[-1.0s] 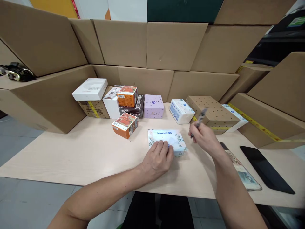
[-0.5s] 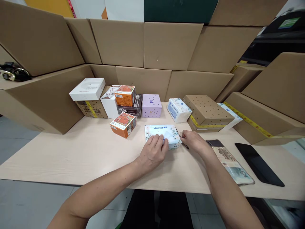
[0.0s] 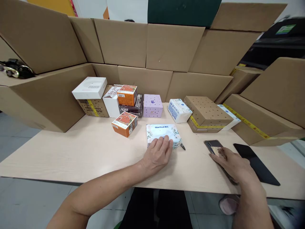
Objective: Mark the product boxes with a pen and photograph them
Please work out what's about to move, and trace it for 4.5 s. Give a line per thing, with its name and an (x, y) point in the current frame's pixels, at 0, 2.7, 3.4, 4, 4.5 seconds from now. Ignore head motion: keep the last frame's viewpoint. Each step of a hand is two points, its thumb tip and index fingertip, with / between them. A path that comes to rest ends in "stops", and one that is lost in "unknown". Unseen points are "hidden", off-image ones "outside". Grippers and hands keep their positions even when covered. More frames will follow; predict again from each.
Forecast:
white floral Manhua tissue pack: (163, 135) (163, 135) (164, 134) (156, 133) (213, 97)
smartphone with patterned case: (221, 159) (183, 140) (205, 152) (214, 154) (214, 154)
left hand: (166, 148)/(171, 141) (168, 148)/(172, 144) (167, 147)/(172, 141) (165, 145)/(172, 139) (158, 137)/(164, 132)
right hand: (212, 152)/(218, 151) (189, 130)/(171, 129) (199, 152)/(202, 144) (166, 144)/(162, 125) (207, 104)/(231, 95)

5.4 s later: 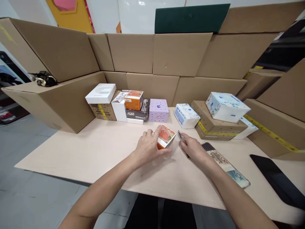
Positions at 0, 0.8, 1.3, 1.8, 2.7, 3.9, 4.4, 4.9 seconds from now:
black and clear pen: (183, 142) (192, 148) (196, 148) (189, 150) (190, 150) (184, 126) (182, 128) (181, 128)
small orange product box: (165, 137) (170, 141) (167, 137) (165, 137) (167, 141) (166, 138) stops
left hand: (170, 150)/(160, 125) (162, 157)/(159, 126) (163, 131)/(164, 130) unknown
right hand: (182, 141)/(179, 134) (180, 150)/(173, 138) (180, 140)/(174, 135) (173, 143)/(171, 140) (178, 140)/(177, 139) (170, 126)/(170, 129) (167, 129)/(168, 133) (166, 129)/(168, 133)

